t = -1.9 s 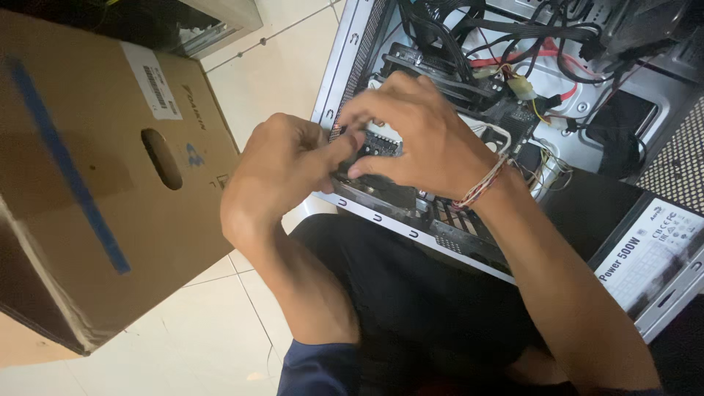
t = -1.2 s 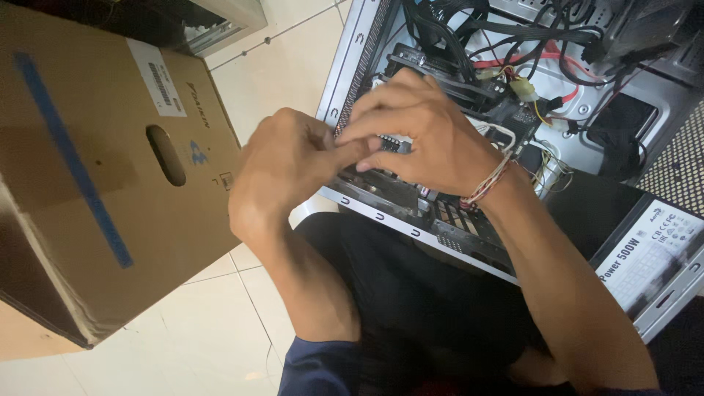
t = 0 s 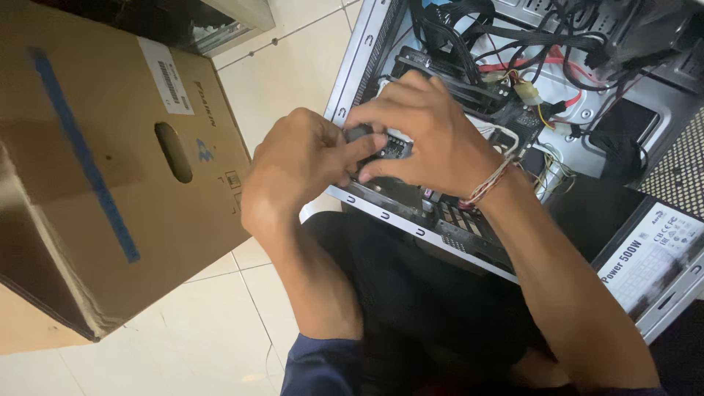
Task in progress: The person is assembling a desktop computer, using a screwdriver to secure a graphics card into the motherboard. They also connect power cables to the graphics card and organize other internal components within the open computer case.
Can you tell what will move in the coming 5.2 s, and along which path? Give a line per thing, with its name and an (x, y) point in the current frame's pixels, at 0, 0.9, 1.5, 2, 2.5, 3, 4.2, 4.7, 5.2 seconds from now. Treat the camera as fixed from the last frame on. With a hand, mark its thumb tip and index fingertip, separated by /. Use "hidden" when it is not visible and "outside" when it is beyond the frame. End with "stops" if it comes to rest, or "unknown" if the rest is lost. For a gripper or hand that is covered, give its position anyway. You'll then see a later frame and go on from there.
left hand: (384, 140)/(355, 184) (361, 139)/(317, 121) (367, 148)/(322, 128) (370, 158)/(330, 130) (370, 159)/(332, 132) (371, 161)/(333, 131) (344, 164)/(347, 121) (361, 158)/(342, 145) (361, 115)/(344, 175)
right hand: (362, 183)/(353, 137) (366, 145)/(343, 135) (354, 149)/(343, 145) (359, 147)/(346, 145) (361, 145)/(344, 143) (365, 145)/(345, 141) (373, 143)/(342, 137) (380, 136)/(340, 131) (381, 161)/(350, 117)

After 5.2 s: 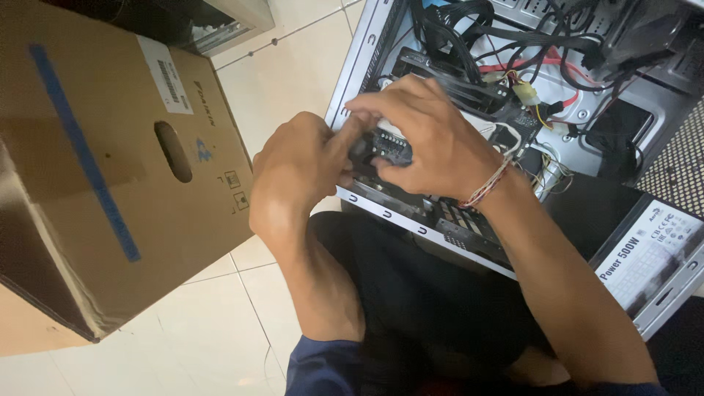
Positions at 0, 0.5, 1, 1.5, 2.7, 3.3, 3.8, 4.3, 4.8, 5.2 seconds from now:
dark green-handled screwdriver: (364, 148) (367, 138) (355, 151) (372, 142) (473, 66) (390, 126) (373, 138) (373, 143) (372, 147) (370, 140)
left hand: (364, 113)/(347, 173) (365, 157)/(344, 138) (364, 173)/(339, 126) (341, 136)/(315, 109) (361, 59)/(358, 88) outside/(331, 34) outside/(332, 33) outside/(338, 32) stops
right hand: (383, 160)/(352, 115) (387, 158)/(359, 133) (363, 149)/(341, 137) (368, 137)/(346, 127) (467, 63)/(493, 10) (369, 143)/(371, 117) (350, 144)/(354, 129) (355, 145)/(358, 135) (354, 151)/(357, 141) (349, 142)/(353, 132)

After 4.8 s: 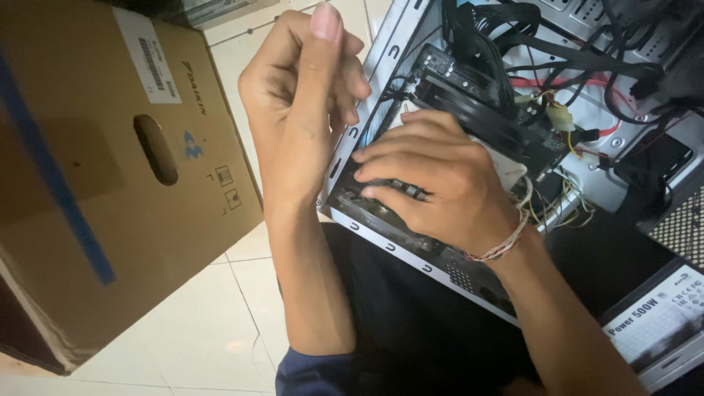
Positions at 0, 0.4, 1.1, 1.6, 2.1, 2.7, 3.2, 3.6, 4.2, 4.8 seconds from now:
dark green-handled screwdriver: (378, 184) (377, 184) (377, 183) (378, 185) (479, 137) (517, 193) (521, 190) (528, 191) (535, 185) (648, 185)
left hand: (324, 16)/(353, 62) (327, 14)/(353, 62) (339, 20)/(359, 63) (340, 25)/(349, 72) (337, 35)/(350, 54) (416, 167)/(436, 42) (342, 29)/outside (274, 10)/outside (307, 18)/(385, 17) (398, 11)/(461, 12)
right hand: (357, 183)/(361, 178) (352, 184)/(358, 174) (353, 186)/(355, 169) (354, 186)/(354, 172) (517, 129)/(537, 95) (457, 205)/(513, 113) (454, 196)/(518, 119) (464, 204)/(519, 119) (471, 209)/(518, 127) (615, 145)/(589, 128)

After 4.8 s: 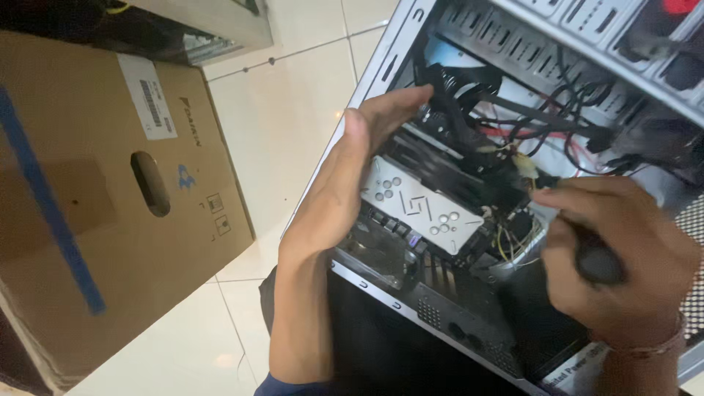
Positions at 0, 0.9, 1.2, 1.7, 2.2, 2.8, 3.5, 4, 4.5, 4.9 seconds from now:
dark green-handled screwdriver: (588, 251) (617, 52) (520, 89) (481, 106) (476, 95) (459, 89) (451, 103) (445, 88) (455, 95) (443, 80)
left hand: (354, 119)/(423, 95) (367, 101)/(391, 61) (366, 94)/(363, 67) (499, 174)/(486, 202) (503, 179)/(500, 203) (502, 182)/(497, 201) (488, 181)/(489, 204) (498, 183)/(492, 201) (499, 185)/(496, 201) (504, 189)/(503, 173)
right hand: (562, 211)/(539, 195) (551, 44)/(615, 16) (465, 102)/(496, 67) (449, 123)/(461, 90) (449, 116)/(464, 79) (433, 119)/(456, 69) (432, 135)/(436, 88) (420, 118)/(438, 74) (433, 127)/(452, 84) (422, 109)/(445, 72)

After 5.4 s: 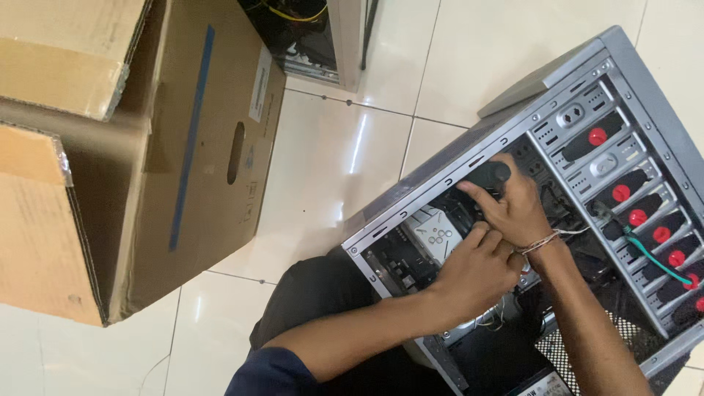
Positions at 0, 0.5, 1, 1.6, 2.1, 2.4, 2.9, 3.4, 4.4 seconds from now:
dark green-handled screwdriver: (487, 176) (484, 185) (485, 179) (489, 177) (489, 176) (490, 177) (489, 177) (479, 185) (506, 191)
left hand: (508, 266)/(513, 258) (501, 271)/(506, 267) (496, 277)/(498, 279) (505, 264)/(504, 268) (506, 267)/(504, 272) (506, 265)/(506, 269) (498, 269)/(502, 274) (505, 270)/(509, 270) (481, 200)/(504, 199)
right hand: (463, 189)/(488, 169) (465, 192)/(484, 176) (463, 184)/(483, 171) (471, 184)/(489, 170) (468, 184)/(487, 168) (471, 182)/(488, 167) (469, 183)/(485, 169) (466, 195)/(469, 191) (503, 194)/(488, 179)

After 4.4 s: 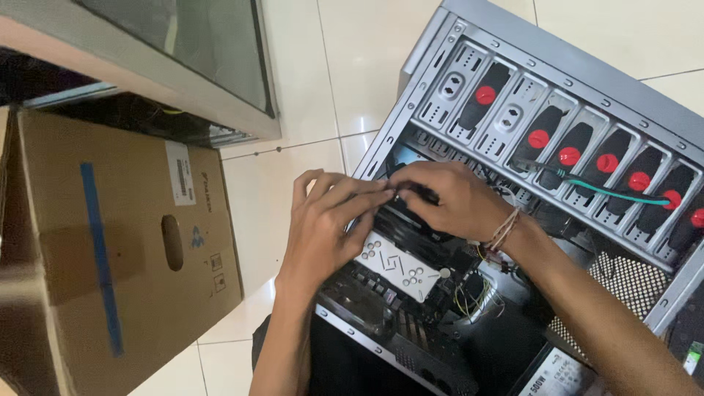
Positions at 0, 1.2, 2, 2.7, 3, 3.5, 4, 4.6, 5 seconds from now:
dark green-handled screwdriver: (400, 189) (384, 201) (386, 198) (394, 192) (382, 198) (395, 191) (388, 187) (390, 193) (413, 188)
left hand: (375, 209)/(393, 201) (411, 208)/(378, 194) (392, 211)/(397, 191) (383, 197)/(397, 189) (390, 207)/(388, 188) (389, 204)/(407, 185) (403, 208)/(398, 166) (421, 196)/(380, 189) (406, 187)/(415, 172)
right hand: (404, 191)/(386, 183) (385, 212)/(378, 187) (391, 202)/(377, 181) (404, 195)/(392, 170) (397, 201)/(390, 179) (398, 194)/(402, 167) (393, 195)/(386, 169) (385, 201)/(392, 176) (398, 199)/(399, 160)

